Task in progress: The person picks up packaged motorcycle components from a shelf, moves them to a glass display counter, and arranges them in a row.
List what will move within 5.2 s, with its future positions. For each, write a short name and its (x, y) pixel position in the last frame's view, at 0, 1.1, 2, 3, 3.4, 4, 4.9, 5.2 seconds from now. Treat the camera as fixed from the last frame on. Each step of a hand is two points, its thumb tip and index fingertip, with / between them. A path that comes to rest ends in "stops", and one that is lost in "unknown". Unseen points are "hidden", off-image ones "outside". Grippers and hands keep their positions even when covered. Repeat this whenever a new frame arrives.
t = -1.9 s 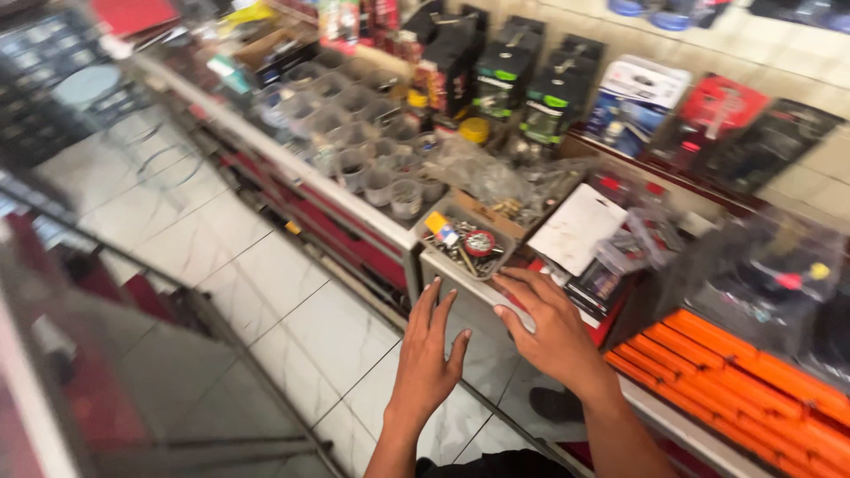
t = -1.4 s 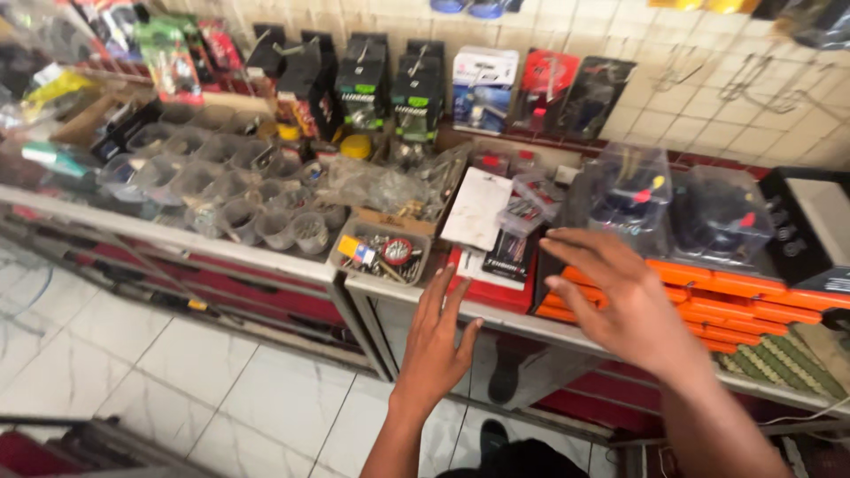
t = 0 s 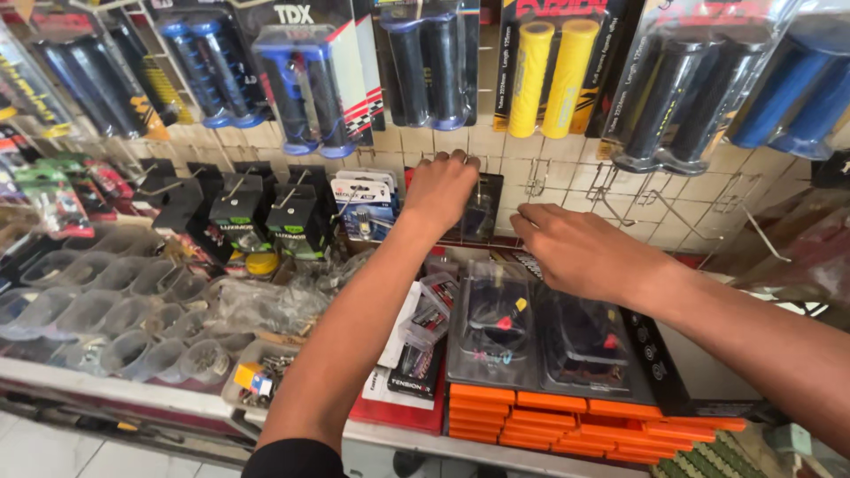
black blister pack with blue part: (479, 208) (482, 213) (489, 216) (492, 217) (490, 198) (448, 216) (330, 309) (309, 346)
left hand: (458, 185)/(467, 171) (469, 188)/(476, 169) (477, 182)/(474, 173) (480, 174)/(478, 165) (471, 153)/(464, 143) (409, 275)/(423, 248) (291, 350)/(306, 328) (272, 379)/(284, 361)
right hand: (550, 248)/(520, 213) (521, 224)/(507, 176) (519, 192)/(529, 164) (498, 198)/(498, 177) (505, 184)/(501, 181) (464, 197)/(460, 148) (322, 313)/(324, 292) (311, 344)/(308, 312)

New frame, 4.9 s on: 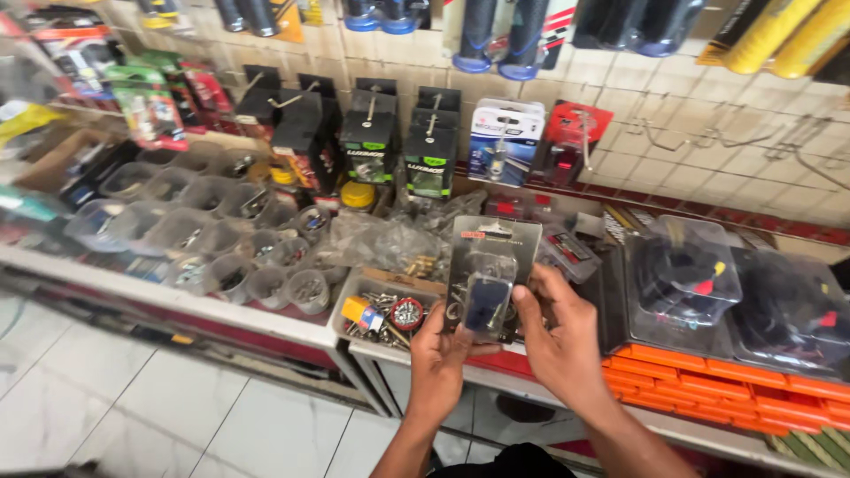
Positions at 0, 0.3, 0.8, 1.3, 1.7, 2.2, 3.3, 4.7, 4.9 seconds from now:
black blister pack with blue part: (489, 280) (459, 317) (493, 432) outside outside outside hidden hidden hidden
left hand: (467, 321)/(476, 299) (435, 345)/(441, 328) (483, 466)/(475, 439) outside outside outside unknown
right hand: (514, 290)/(513, 266) (486, 318)/(478, 282) (526, 426)/(507, 396) outside outside outside outside unknown

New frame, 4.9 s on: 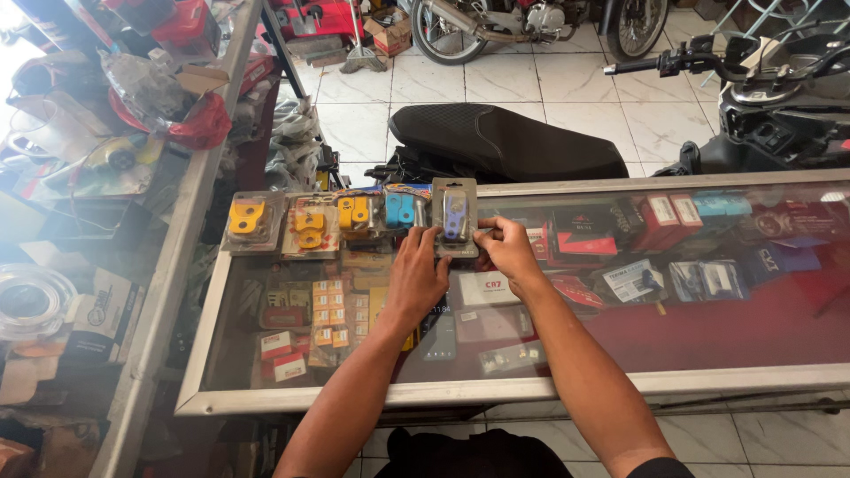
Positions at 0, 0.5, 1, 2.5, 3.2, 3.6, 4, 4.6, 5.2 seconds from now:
left hand: (447, 259)/(439, 228) (449, 260)/(441, 231) (448, 264)/(442, 232) (517, 350)/(523, 300) outside outside outside unknown
right hand: (476, 233)/(474, 227) (478, 239)/(477, 222) (477, 235)/(478, 222) (545, 344)/(560, 322) outside outside outside unknown

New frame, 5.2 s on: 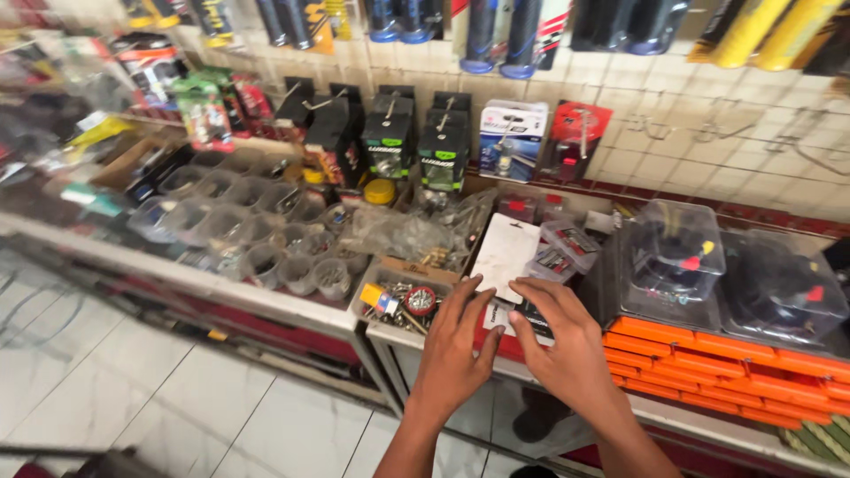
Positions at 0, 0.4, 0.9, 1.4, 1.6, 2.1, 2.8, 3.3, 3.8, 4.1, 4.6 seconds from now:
red MBK blister pack: (574, 142) (574, 142) (574, 142) (574, 142) (574, 142) (584, 150) (586, 161) (589, 172) (586, 190) (586, 213) (588, 207)
left hand: (499, 330)/(491, 289) (530, 335)/(529, 288) (582, 240)/(574, 222) (559, 184)/(558, 200) (546, 184)/(560, 204) (557, 174)/(568, 185) (571, 189)/(579, 198) (582, 208)/(588, 198) (577, 221)/(579, 212) (579, 245)/(571, 208) (578, 242)/(578, 216)
right hand: (514, 314)/(515, 283) (580, 314)/(581, 275) (678, 175)/(677, 144) (648, 163)/(643, 152) (632, 163)/(628, 159) (610, 174)/(592, 143) (602, 191)/(606, 128) (591, 191)/(613, 113) (606, 187)/(618, 136) (611, 182)/(619, 163) (628, 169)/(622, 155)

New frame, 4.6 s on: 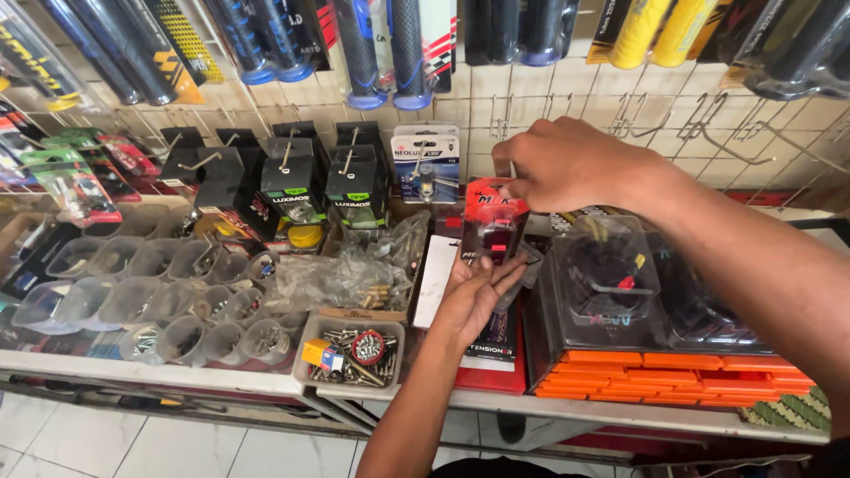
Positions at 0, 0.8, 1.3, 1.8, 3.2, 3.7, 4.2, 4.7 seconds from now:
red MBK blister pack: (493, 223) (453, 286) (389, 334) (339, 429) outside outside outside hidden
left hand: (490, 264)/(486, 232) (452, 332)/(457, 274) (372, 355)/(368, 319) (336, 447)/(306, 407) outside outside outside unknown
right hand: (515, 193)/(507, 177) (495, 329)/(516, 240) (433, 348)/(433, 299) (382, 420)/(371, 367) outside outside outside outside

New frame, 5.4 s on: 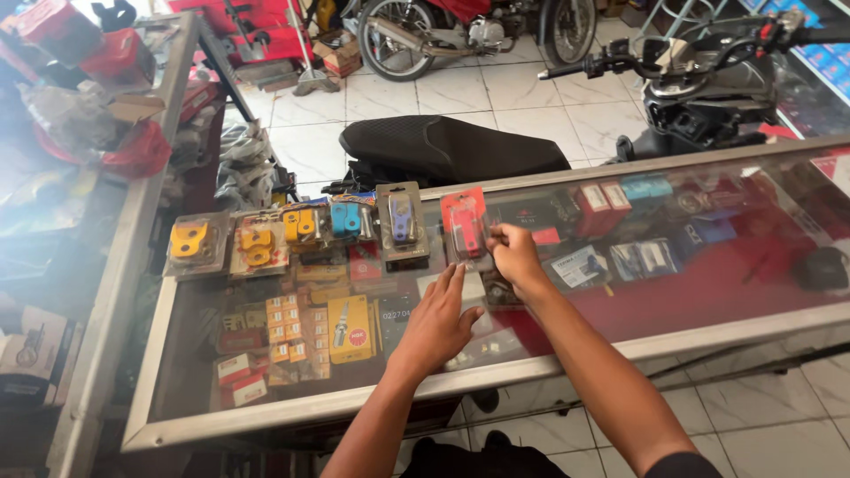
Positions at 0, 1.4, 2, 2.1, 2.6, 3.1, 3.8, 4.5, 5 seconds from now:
red MBK blister pack: (466, 228) (444, 218) (443, 220) (444, 220) (447, 219) (447, 219) (447, 219) hidden hidden
left hand: (478, 312)/(458, 264) (480, 277)/(463, 246) (480, 279)/(461, 248) (482, 279)/(463, 247) (489, 296)/(482, 255) (537, 333)/(538, 286) outside outside outside
right hand: (488, 237)/(484, 231) (470, 229)/(471, 220) (467, 232)/(468, 222) (467, 231)/(469, 220) (491, 252)/(493, 234) (568, 329)/(574, 307) outside outside outside

